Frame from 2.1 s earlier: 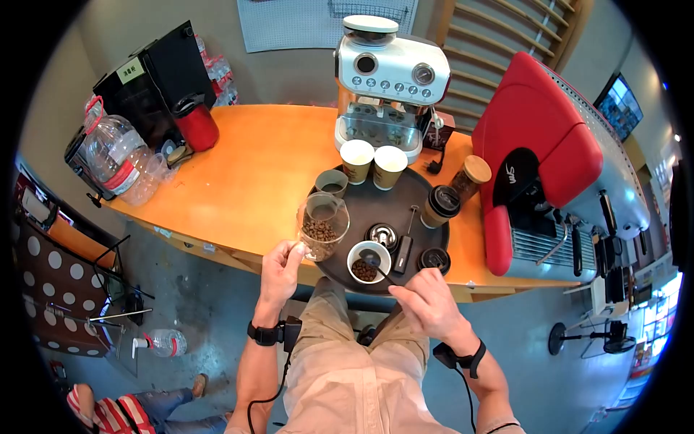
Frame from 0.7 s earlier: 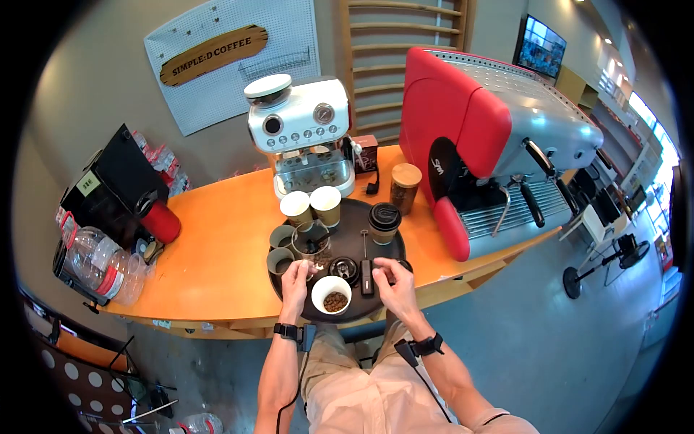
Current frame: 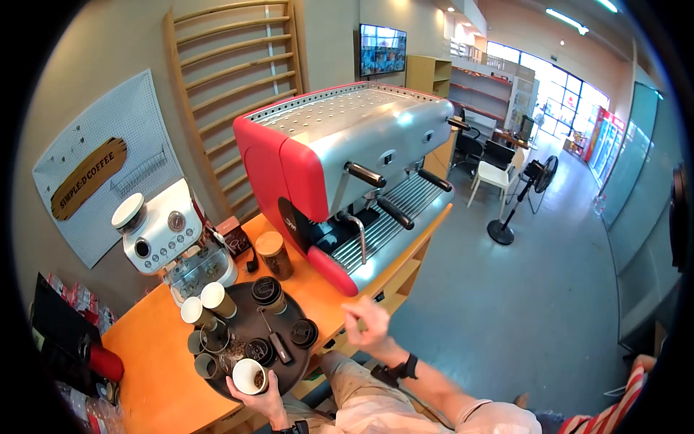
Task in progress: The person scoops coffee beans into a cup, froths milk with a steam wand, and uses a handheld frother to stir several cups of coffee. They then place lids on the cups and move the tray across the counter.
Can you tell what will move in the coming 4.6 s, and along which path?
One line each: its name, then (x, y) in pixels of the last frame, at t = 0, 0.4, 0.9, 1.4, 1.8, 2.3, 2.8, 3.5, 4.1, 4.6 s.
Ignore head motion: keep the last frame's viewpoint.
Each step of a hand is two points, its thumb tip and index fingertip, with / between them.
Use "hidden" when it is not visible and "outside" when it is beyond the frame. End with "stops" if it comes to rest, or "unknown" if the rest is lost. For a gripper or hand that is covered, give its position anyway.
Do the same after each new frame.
paper cup with white interior: (249, 376) (323, 321) (364, 278) (365, 271) (364, 272) (361, 278) (283, 360) (254, 372) stops
left hand: (271, 371)/(226, 372) (347, 321)/(310, 311) (384, 280)/(350, 273) (382, 271)/(349, 264) (381, 272)/(349, 264) (380, 277)/(348, 267) (306, 355)/(260, 352) (271, 363)/(232, 370) (272, 363)/(241, 368) (277, 365)/(235, 370)
right hand: (349, 308)/(347, 302) (352, 162)/(358, 144) (354, 179)/(362, 177) (350, 180)/(364, 180) (350, 181)/(364, 182) (350, 177)/(366, 175) (357, 175)/(368, 164) (349, 235)/(358, 222) (280, 358)/(284, 337) (279, 360)/(284, 332)

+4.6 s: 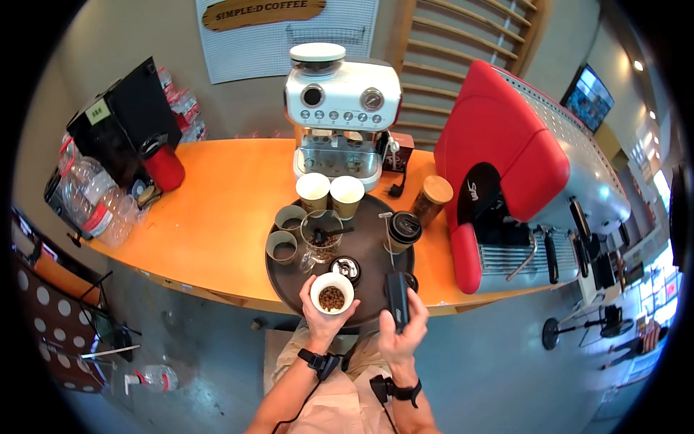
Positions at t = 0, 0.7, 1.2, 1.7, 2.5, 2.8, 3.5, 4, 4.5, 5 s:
handheld milk frother: (397, 297) (331, 307) (333, 301) (326, 308) (339, 305) (341, 306) (389, 322) (401, 314) (372, 295) (373, 290)
left hand: (356, 299)/(312, 274) (342, 297)/(320, 280) (347, 299)/(323, 281) (343, 295)/(328, 281) (343, 295)/(327, 283) (347, 298)/(327, 284) (358, 304)/(329, 283) (358, 305)/(326, 282) (356, 325)/(297, 290) (362, 319)/(310, 282)
right hand: (382, 307)/(410, 286) (321, 312)/(324, 295) (323, 302)/(328, 287) (315, 313)/(319, 296) (326, 303)/(334, 291) (328, 303)/(337, 293) (385, 317)/(388, 303) (411, 307)/(404, 300) (375, 307)/(367, 287) (365, 313)/(368, 284)

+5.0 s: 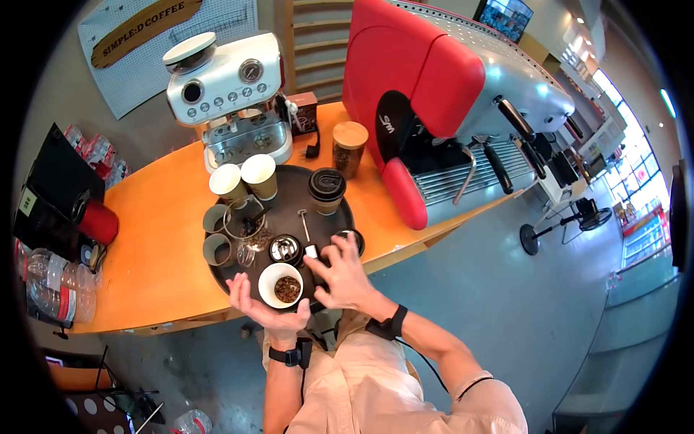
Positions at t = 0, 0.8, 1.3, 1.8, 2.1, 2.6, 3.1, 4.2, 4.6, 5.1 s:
paper cup with white interior: (281, 285) (284, 288) (286, 288) (246, 299) (247, 296) (254, 303) (307, 266) (301, 180) stops
handheld milk frother: (313, 260) (282, 263) stops
black plastic cup lid: (351, 242) (281, 280) (284, 282) (230, 304) (243, 291) (265, 299) (322, 258) (299, 184) (294, 165) (294, 165)
brown cardboard cup sleeve: (219, 250) (219, 250) (219, 250) (232, 287) (238, 294) (248, 305) (294, 274) (301, 187) stops
paper cup with white interior: (259, 175) (259, 175) (259, 175) (259, 175) (259, 175) (259, 175) (259, 175) (258, 173) (254, 136) (305, 255)
left hand: (310, 295)/(244, 277) (225, 290)/(187, 271) (236, 259)/(186, 258) (244, 290)/(217, 281) (270, 288)/(228, 282) (262, 300)/(232, 291) (313, 288)/(251, 266) (281, 284)/(237, 270) (276, 286)/(234, 275) (329, 255)/(277, 237)
right hand: (319, 286)/(309, 256) (270, 302)/(259, 263) (272, 301)/(259, 265) (218, 325)/(196, 285) (235, 307)/(219, 273) (249, 318)/(246, 275) (294, 290)/(301, 230) (266, 180)/(259, 131) (257, 153)/(257, 108) (300, 231)/(292, 173)

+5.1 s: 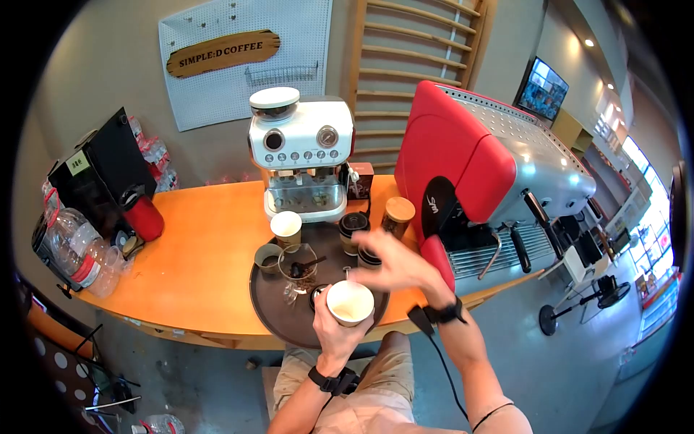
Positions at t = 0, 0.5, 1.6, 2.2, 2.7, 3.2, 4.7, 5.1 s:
handheld milk frother: (348, 275) (348, 275) (348, 275) (348, 275) (355, 304) (345, 347) (352, 302) hidden
paper cup with white interior: (350, 303) (355, 329) (472, 292) (404, 316) (316, 323) (327, 330) (314, 323) (314, 323)
left hand: (370, 307)/(331, 283) (377, 337)/(346, 308) (481, 301)/(459, 275) (427, 324)/(391, 295) (338, 324)/(297, 311) (343, 327)/(312, 312) (284, 286)/(279, 282) (292, 279)/(295, 286)
right hand: (352, 282)/(353, 234) (340, 234)/(347, 208) (525, 198)/(534, 195) (529, 224)/(542, 214) (351, 318)/(364, 309) (348, 354)/(344, 336) (352, 312)/(358, 292) (317, 249)/(319, 247)

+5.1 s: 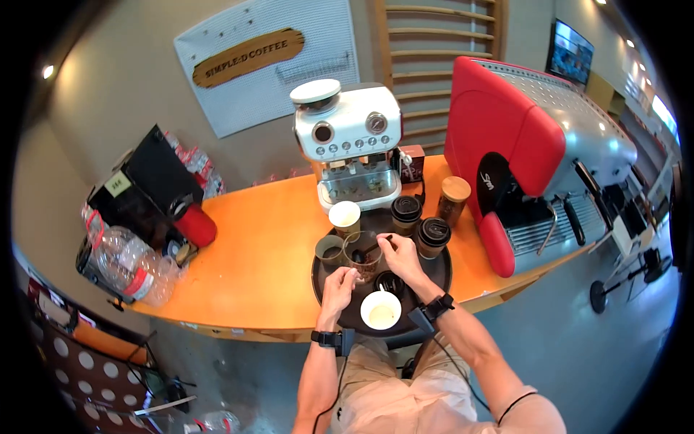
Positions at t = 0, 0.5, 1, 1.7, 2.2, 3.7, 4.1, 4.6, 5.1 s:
glass mug of coffee beans: (361, 255) (368, 247) (363, 250) (337, 274) (339, 278) (352, 268) stops
black measuring spoon: (368, 251) (373, 258) (366, 256) (374, 258) (386, 311) (352, 266) stops
paper cup with white interior: (381, 310) (381, 310) (381, 310) (381, 310) (381, 310) (487, 291) (529, 265) stops
left hand: (355, 269)/(358, 275) (355, 256)/(350, 259) (349, 265)/(348, 270) (317, 290)/(322, 297) (326, 290)/(333, 296) (499, 300)/(486, 269) (542, 275)/(519, 253) stops
right hand: (378, 237)/(379, 234) (393, 258)/(389, 254) (397, 244)/(386, 245) (424, 241)/(412, 242) (406, 328)/(398, 322) (552, 252)/(565, 241) (581, 160)/(581, 176) (589, 166)/(579, 180) (590, 168)/(580, 174)

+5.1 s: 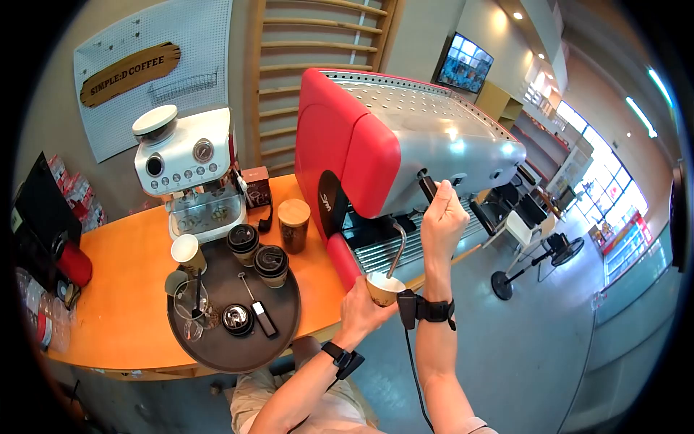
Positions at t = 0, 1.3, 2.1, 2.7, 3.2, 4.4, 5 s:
handheld milk frother: (264, 317) (262, 317) (251, 362) (241, 345) (246, 344) (255, 314) (255, 314)
paper cup with white interior: (385, 289) (234, 347) (241, 343) (241, 345) (241, 345) (225, 350) (225, 349)
left hand: (403, 296)/(371, 275) (254, 347)/(213, 335) (258, 343)/(222, 330) (261, 344)/(224, 332) (262, 343)/(224, 330) (247, 349)/(205, 343) (248, 349)/(205, 342)
right hand: (445, 179)/(434, 186) (263, 334)/(271, 310) (250, 367)/(250, 352) (236, 346)/(237, 334) (241, 342)/(249, 335) (253, 331)/(256, 301) (236, 330)/(231, 287)

